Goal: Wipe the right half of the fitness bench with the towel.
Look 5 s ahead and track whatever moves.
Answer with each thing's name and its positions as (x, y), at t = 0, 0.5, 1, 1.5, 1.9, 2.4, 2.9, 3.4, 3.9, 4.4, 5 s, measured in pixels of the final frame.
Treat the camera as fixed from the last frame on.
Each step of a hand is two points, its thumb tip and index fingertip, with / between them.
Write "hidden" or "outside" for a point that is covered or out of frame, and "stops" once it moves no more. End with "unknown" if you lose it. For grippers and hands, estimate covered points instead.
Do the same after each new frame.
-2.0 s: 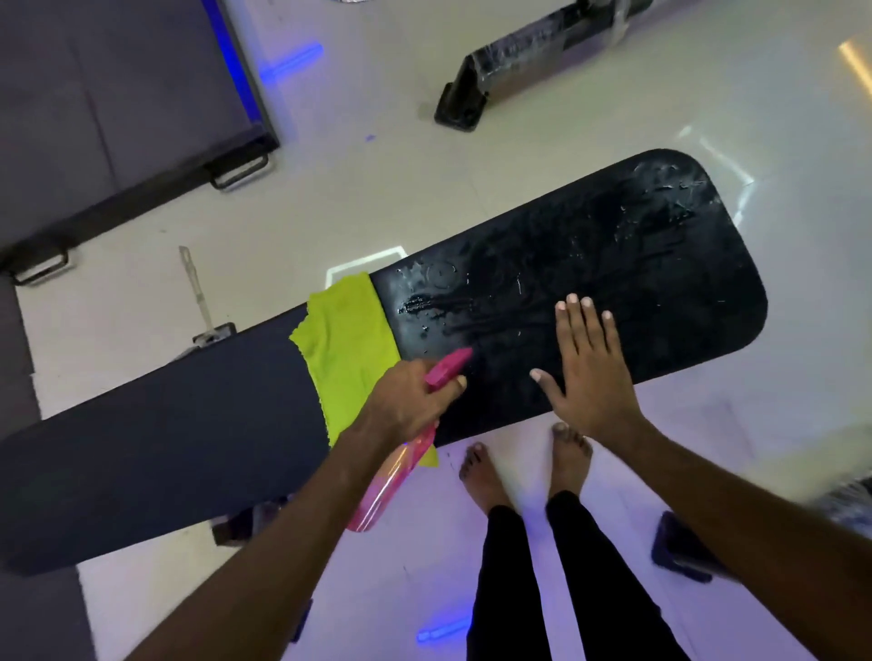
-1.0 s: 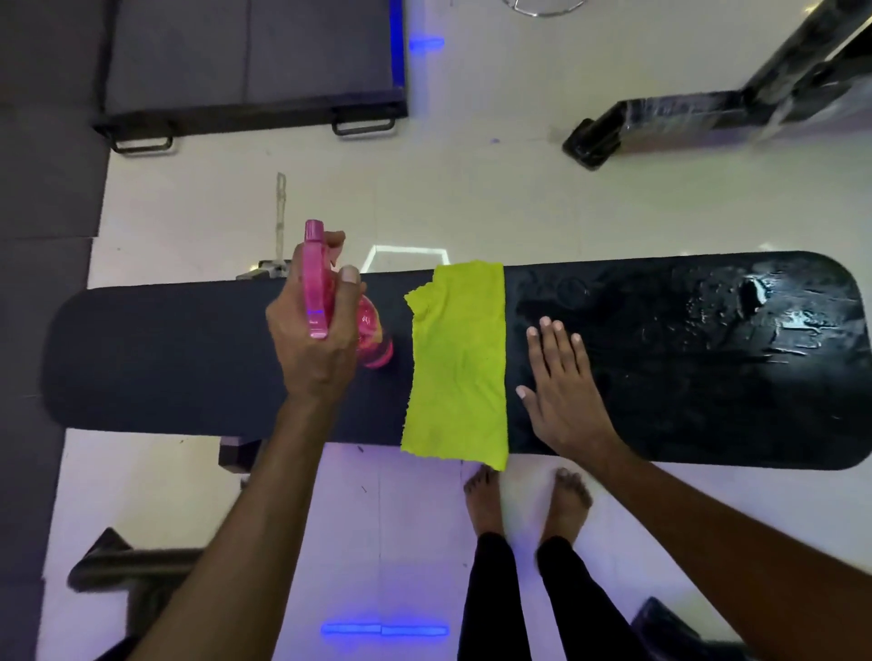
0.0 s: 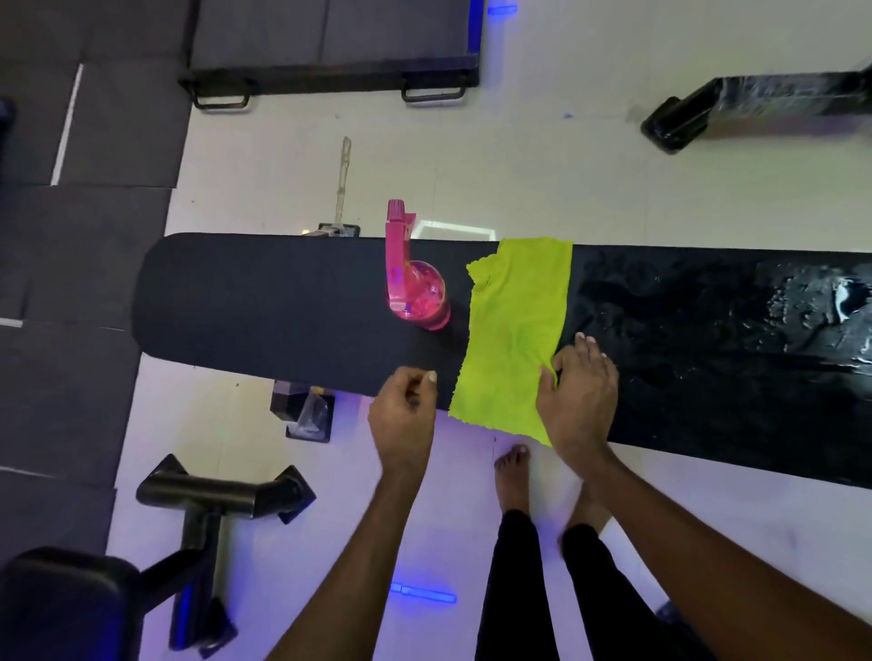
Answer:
yellow-green towel: (515, 338) (595, 360) outside outside outside outside outside outside outside outside outside
left hand: (428, 375)/(428, 382) (609, 313)/(638, 296) outside (830, 310)/(839, 258) (803, 307)/(817, 256) (779, 299)/(791, 253) (780, 301)/(791, 254) (780, 301)/(789, 254) (779, 300)/(789, 253) (781, 300)/(793, 252) (780, 338)/(782, 285)
right hand: (549, 373)/(559, 370) (641, 375)/(650, 373) outside outside (861, 337)/outside outside outside (847, 302)/outside (841, 307)/outside (837, 334)/outside outside

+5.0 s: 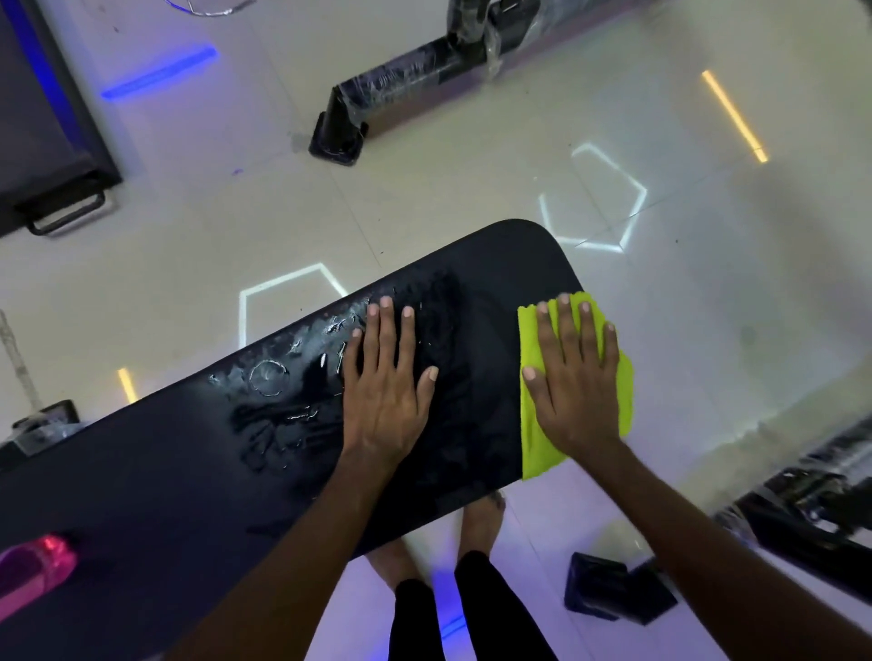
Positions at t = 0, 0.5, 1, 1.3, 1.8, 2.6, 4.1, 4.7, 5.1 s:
yellow-green towel: (575, 382) (569, 391) (538, 366) (479, 358) (446, 350) (474, 389) (471, 377) (391, 375) (401, 397)
left hand: (427, 362)/(400, 310) (427, 360)/(399, 307) (390, 380)/(368, 330) (379, 390)/(347, 340) (361, 400)/(323, 354) (361, 404)/(320, 354) (359, 404)/(321, 354) (295, 448)/(244, 411) (294, 453)/(246, 413)
right hand: (530, 360)/(547, 305) (517, 369)/(554, 320) (490, 345)/(517, 289) (420, 352)/(433, 287) (384, 332)/(401, 269) (431, 394)/(427, 334) (411, 352)/(444, 293) (315, 349)/(332, 287) (342, 377)/(330, 320)

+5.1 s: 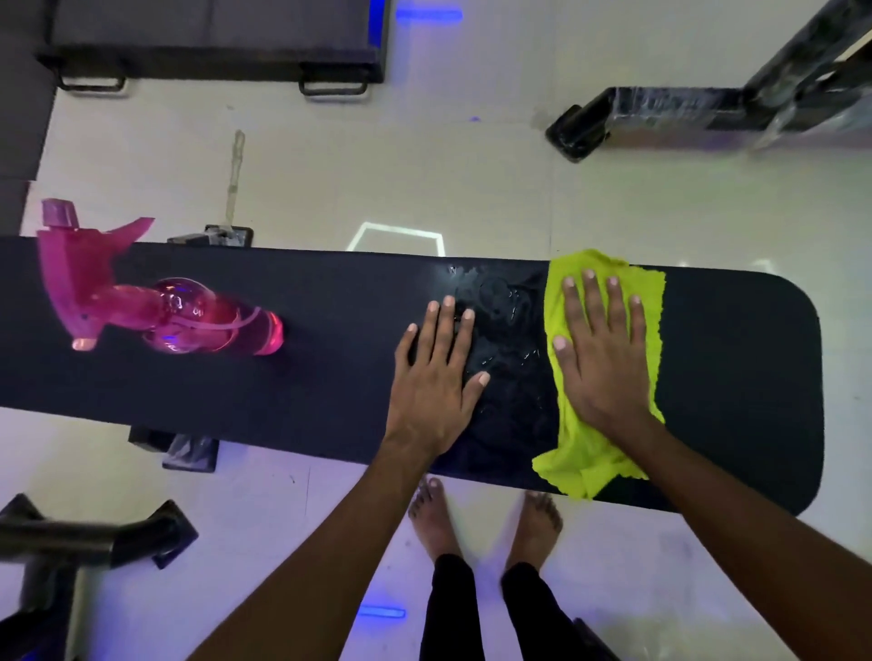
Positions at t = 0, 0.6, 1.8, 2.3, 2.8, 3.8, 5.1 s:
yellow-green towel: (602, 375) (589, 381) (500, 347) (514, 358) (543, 412) (517, 407) (479, 407)
left hand: (480, 366)/(461, 311) (479, 370)/(460, 315) (431, 406)/(406, 354) (431, 405)/(406, 353) (431, 406)/(406, 353) (400, 416)/(380, 367) (384, 432)/(357, 383)
right hand: (559, 328)/(574, 276) (543, 343)/(563, 291) (444, 304)/(457, 254) (463, 326)/(478, 271) (497, 382)/(513, 327) (475, 405)/(491, 345) (476, 338)/(507, 301)

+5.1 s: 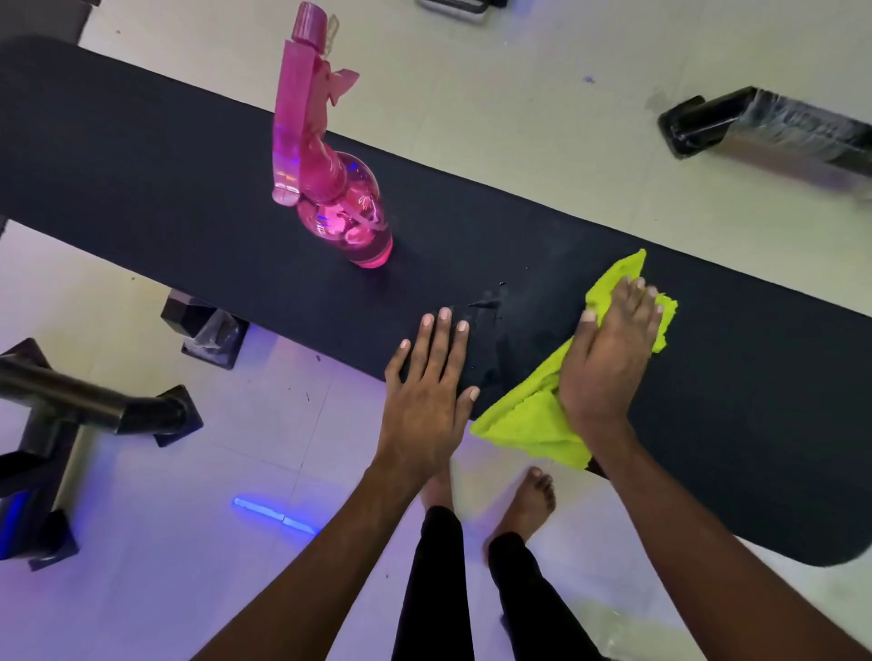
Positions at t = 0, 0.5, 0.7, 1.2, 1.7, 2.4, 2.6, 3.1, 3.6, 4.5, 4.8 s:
yellow-green towel: (572, 382) (574, 331) (572, 312) (558, 358) (550, 376) (511, 371) (454, 339) (472, 355) (522, 392) (493, 341) (508, 358)
left hand: (468, 381)/(453, 324) (465, 384)/(454, 324) (463, 383)/(455, 324) (449, 388)/(419, 332) (414, 378)/(378, 321) (393, 380)/(356, 322) (381, 382)/(353, 324) (380, 379)/(351, 324) (381, 372)/(350, 319) (373, 368)/(355, 314) (402, 374)/(380, 315)
right hand: (596, 312)/(634, 283) (533, 318)/(565, 265) (522, 281)/(563, 231) (512, 338)/(525, 284) (507, 379)/(517, 321) (456, 359)/(459, 299) (400, 353)/(386, 296) (413, 354)/(413, 296) (470, 395)/(474, 336) (442, 287)/(475, 239) (464, 330)/(497, 276)

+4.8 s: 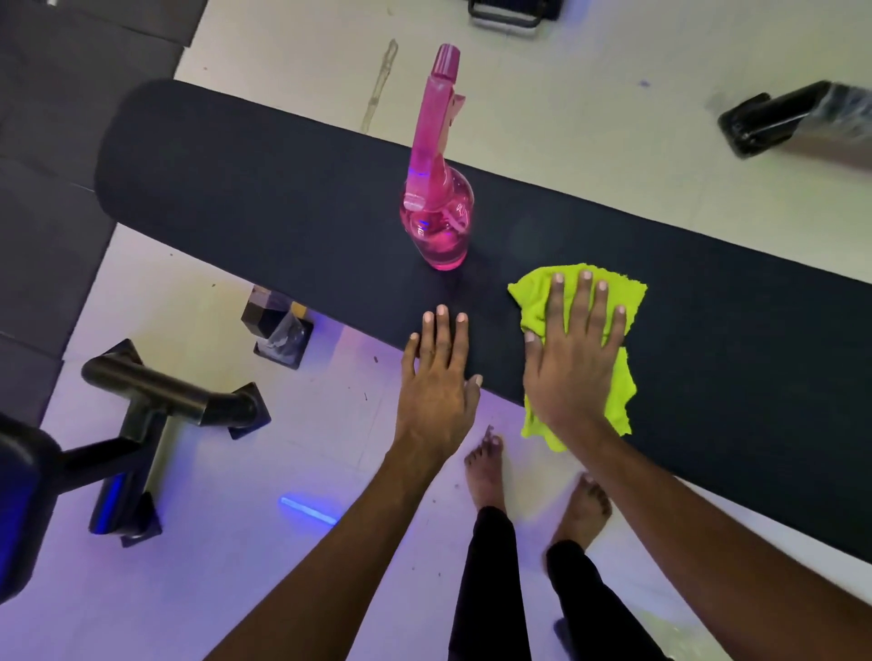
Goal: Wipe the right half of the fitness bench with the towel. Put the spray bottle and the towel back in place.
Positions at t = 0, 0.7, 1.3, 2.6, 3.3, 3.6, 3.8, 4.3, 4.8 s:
pink spray bottle: (436, 195) (436, 195) (436, 195) (436, 195) (438, 173) (357, 229) (102, 279) hidden outside
yellow-green towel: (578, 354) (576, 332) (598, 330) (596, 365) (579, 285) (571, 177) (481, 168) hidden outside
left hand: (473, 368)/(454, 314) (542, 305)/(523, 296) (543, 326)/(535, 318) (508, 317)/(515, 315) (461, 172)/(446, 91) (354, 165)/(320, 67) outside unknown
right hand: (534, 328)/(566, 276) (591, 317)/(615, 319) (650, 344)/(660, 307) (622, 349)/(598, 326) (584, 256)/(575, 229) (580, 187)/(603, 188) (488, 114)/(487, 115) unknown

